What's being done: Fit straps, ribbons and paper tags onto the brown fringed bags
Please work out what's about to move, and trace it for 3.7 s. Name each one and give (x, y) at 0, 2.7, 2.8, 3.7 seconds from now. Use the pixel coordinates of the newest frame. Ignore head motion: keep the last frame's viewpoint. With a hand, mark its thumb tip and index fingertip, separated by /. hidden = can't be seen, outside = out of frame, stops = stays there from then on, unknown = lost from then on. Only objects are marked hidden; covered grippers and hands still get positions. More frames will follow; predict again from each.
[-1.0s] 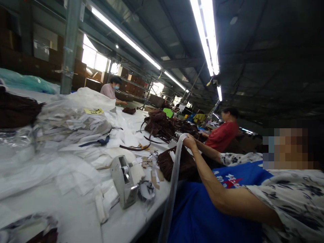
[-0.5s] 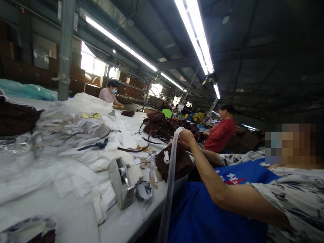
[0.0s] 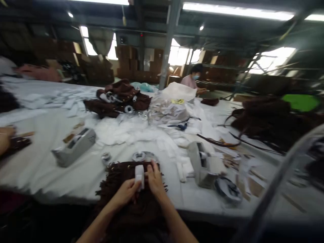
left hand: (143, 180)/(140, 189) (143, 159)/(141, 151) (144, 162)/(143, 154) (134, 184)/(135, 178)

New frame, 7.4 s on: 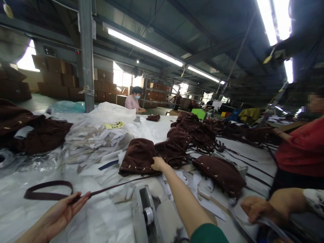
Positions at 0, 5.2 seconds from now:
brown fringed bag with gold eyelets: (139, 157) outside
brown bag with long looped strap: (172, 150) (177, 154)
left hand: (80, 194)/(81, 192) outside

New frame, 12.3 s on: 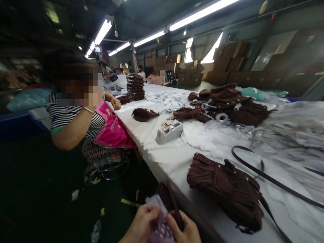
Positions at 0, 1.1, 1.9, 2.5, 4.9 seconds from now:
translucent white strap sleeve: (156, 206) (168, 205) (173, 210) (174, 210) hidden
left hand: (160, 203)/(159, 211) (171, 198)/(173, 211) (174, 202)/(181, 216) (175, 204)/(179, 219) unknown
right hand: (169, 213)/(168, 217) outside outside outside unknown

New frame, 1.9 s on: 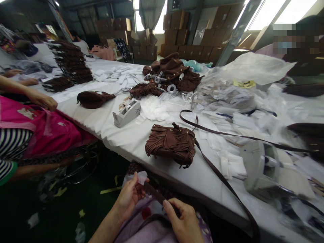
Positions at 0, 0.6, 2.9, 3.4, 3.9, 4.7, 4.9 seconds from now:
brown fringed bag with gold eyelets: (171, 144) (171, 144) (171, 144) (171, 144) (171, 144) (171, 144) (162, 158)
translucent white strap sleeve: (139, 178) (139, 178) hidden hidden hidden (198, 121) (193, 103)
right hand: (164, 200)/(163, 211) (170, 202)/(169, 214) unknown

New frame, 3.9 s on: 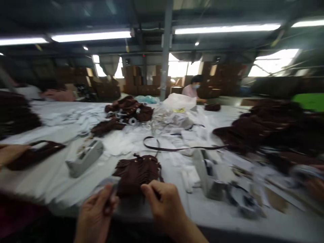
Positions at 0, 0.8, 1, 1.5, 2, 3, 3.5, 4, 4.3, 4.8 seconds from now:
brown fringed bag with gold eyelets: (137, 173) (137, 173) (135, 180) (142, 180) (141, 187) (153, 186) (153, 185) (152, 187) (152, 190) (149, 192)
translucent white strap sleeve: hidden (140, 147) (132, 135) (150, 141) (147, 151) (146, 153) (152, 155) (152, 156) (153, 157) (148, 161)
right hand: (141, 186)/(148, 204) (154, 150)/(154, 163) (163, 152)/(163, 164) (157, 139)/(156, 149) (154, 147)/(152, 156) (157, 155)/(157, 162) (161, 152)/(157, 151) (160, 152)/(156, 150) (162, 149)/(156, 159) (157, 158)/(158, 166)

